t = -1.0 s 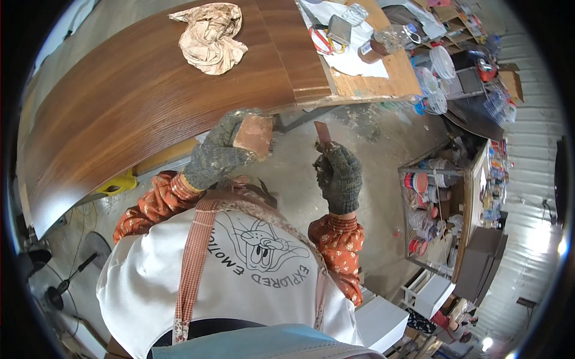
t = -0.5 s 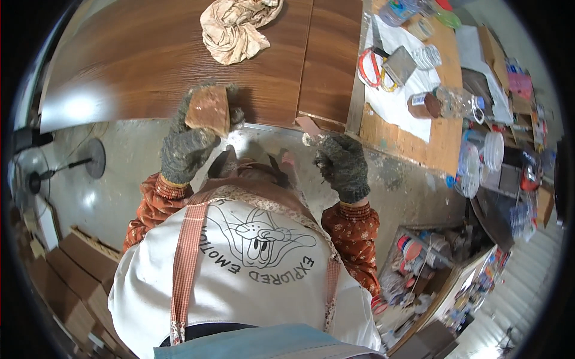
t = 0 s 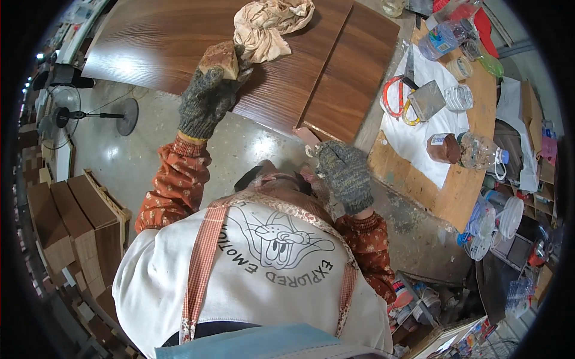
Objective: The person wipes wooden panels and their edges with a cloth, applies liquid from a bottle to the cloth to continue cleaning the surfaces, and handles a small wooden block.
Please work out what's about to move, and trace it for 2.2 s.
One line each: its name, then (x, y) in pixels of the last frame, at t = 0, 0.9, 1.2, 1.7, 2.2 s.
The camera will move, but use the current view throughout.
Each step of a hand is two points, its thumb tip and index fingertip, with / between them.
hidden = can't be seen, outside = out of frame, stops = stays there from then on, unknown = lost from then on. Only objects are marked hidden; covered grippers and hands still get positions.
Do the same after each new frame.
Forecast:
small putty-covered wooden block: (219, 59) (225, 62) (219, 59) (264, 74) (265, 80)
thin reddish-brown scraper: (306, 136) (328, 102) (423, 98) (316, 84) hidden
left hand: (220, 83)/(220, 66) (218, 70)/(231, 55) (218, 70)/(234, 48) (254, 100)/(258, 49) (254, 106)/(259, 57)
right hand: (318, 166)/(317, 148) (338, 128)/(335, 118) (427, 130)/(428, 113) (339, 111)/(335, 86) (314, 88)/(302, 55)

